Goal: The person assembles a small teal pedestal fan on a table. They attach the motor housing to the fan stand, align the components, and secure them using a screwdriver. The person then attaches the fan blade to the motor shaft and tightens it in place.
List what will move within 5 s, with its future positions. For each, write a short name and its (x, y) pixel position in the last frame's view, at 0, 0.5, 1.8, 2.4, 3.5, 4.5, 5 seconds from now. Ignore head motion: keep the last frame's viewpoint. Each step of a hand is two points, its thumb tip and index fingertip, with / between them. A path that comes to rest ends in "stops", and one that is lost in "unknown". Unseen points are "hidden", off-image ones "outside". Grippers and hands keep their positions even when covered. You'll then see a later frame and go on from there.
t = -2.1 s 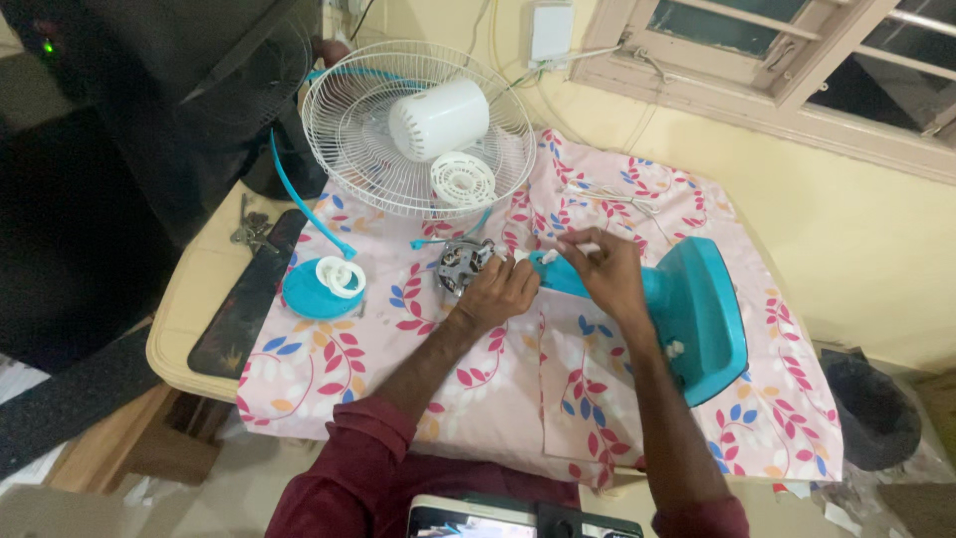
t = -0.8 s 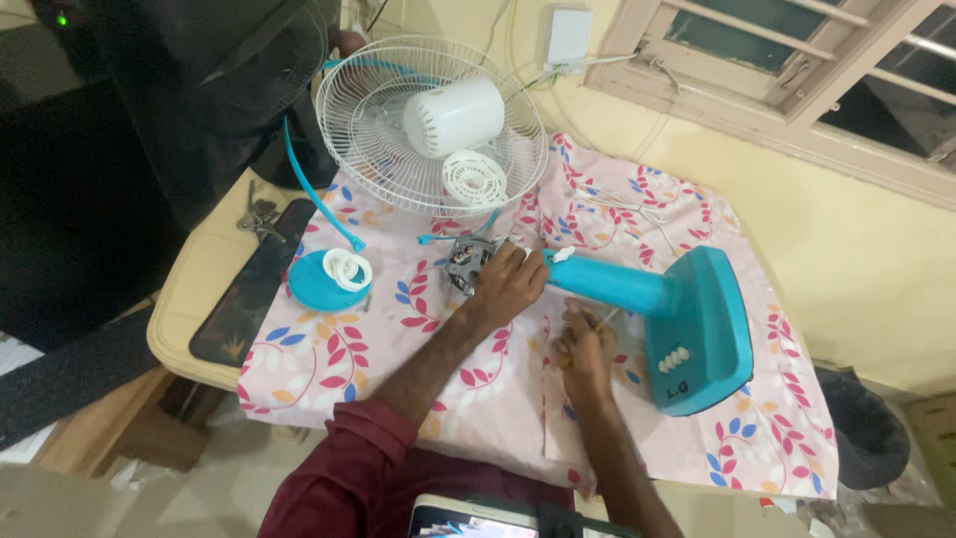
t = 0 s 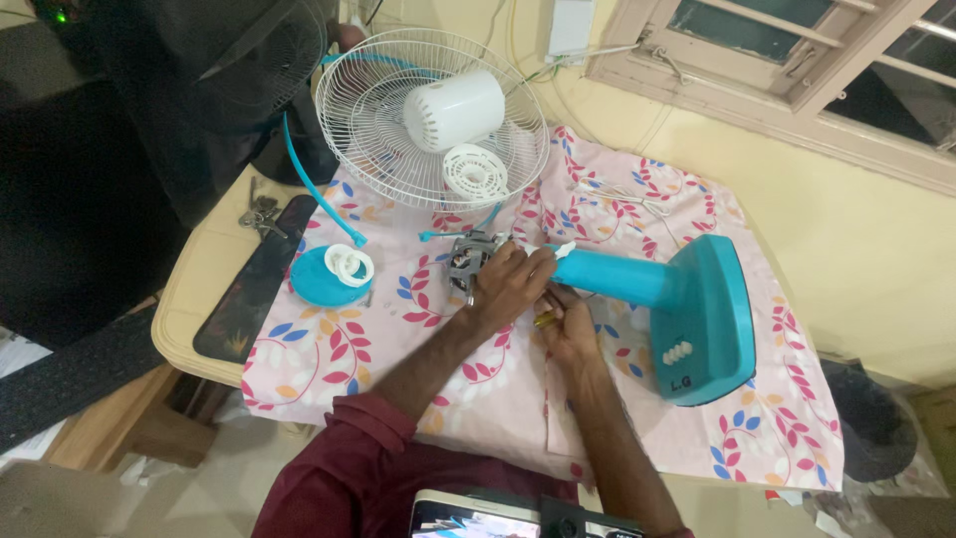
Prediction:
teal fan stand with motor: (642, 282) (638, 280) (651, 286) (650, 282) (637, 235) stops
yellow-handled screwdriver: (547, 315) (546, 316) (565, 297) (567, 299) (597, 333) hidden hidden
left hand: (542, 273)/(547, 259) (542, 306)/(558, 254) (558, 282)/(556, 254) (555, 263)/(570, 229) (552, 269)/(548, 212) (546, 266)/(547, 211) (545, 264)/(547, 212)
right hand: (553, 283)/(550, 277) (550, 288)/(546, 276) (573, 264)/(574, 265) (571, 264)/(571, 261) (578, 304)/(571, 300) (550, 253)/(553, 245) (555, 247)/(551, 237)

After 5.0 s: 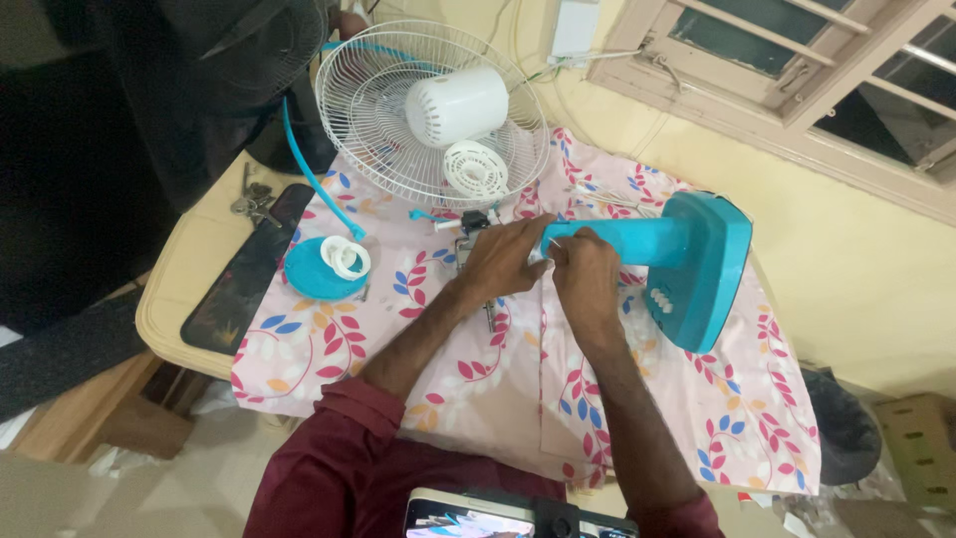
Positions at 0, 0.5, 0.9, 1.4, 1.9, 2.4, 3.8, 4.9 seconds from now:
yellow-handled screwdriver: hidden (601, 307) (585, 265) (585, 269) (586, 274) (609, 287) (595, 309) (627, 286)
right hand: (558, 247)/(555, 237) (596, 262)/(586, 260) (549, 256)/(572, 242) (566, 255)/(573, 253) (568, 251)/(578, 267) (585, 261)/(584, 266) (592, 277)/(592, 262) (634, 251)/(641, 250)

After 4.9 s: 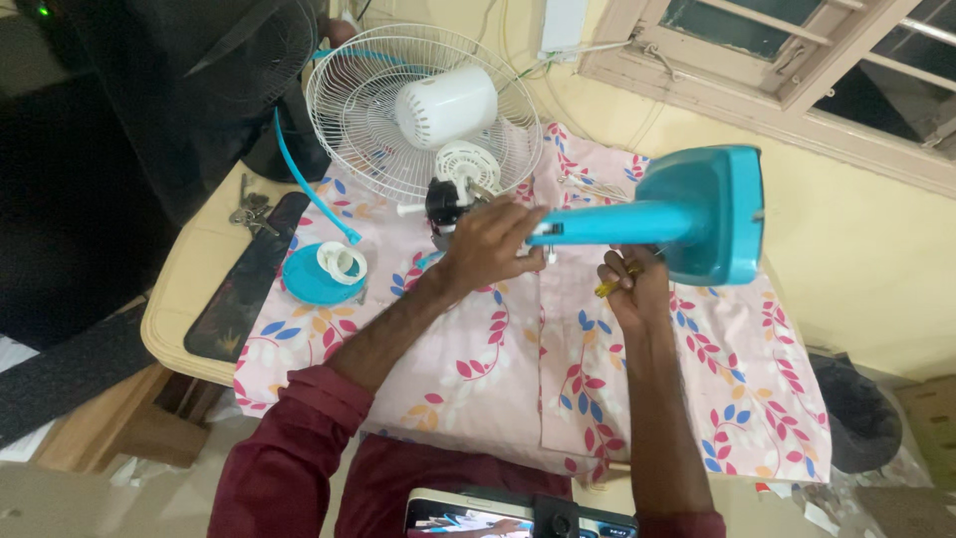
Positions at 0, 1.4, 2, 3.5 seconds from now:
teal fan stand with motor: (635, 223) (621, 263) (622, 271) (618, 273)
yellow-handled screwdriver: (620, 279) (567, 268) (575, 282) (567, 282)
left hand: (539, 248)/(541, 209) (535, 303)/(523, 304) (536, 311)/(527, 309) (528, 313)/(519, 315)
right hand: (625, 244)/(632, 242) (540, 273)/(540, 261) (550, 284)/(549, 273) (546, 290)/(543, 276)

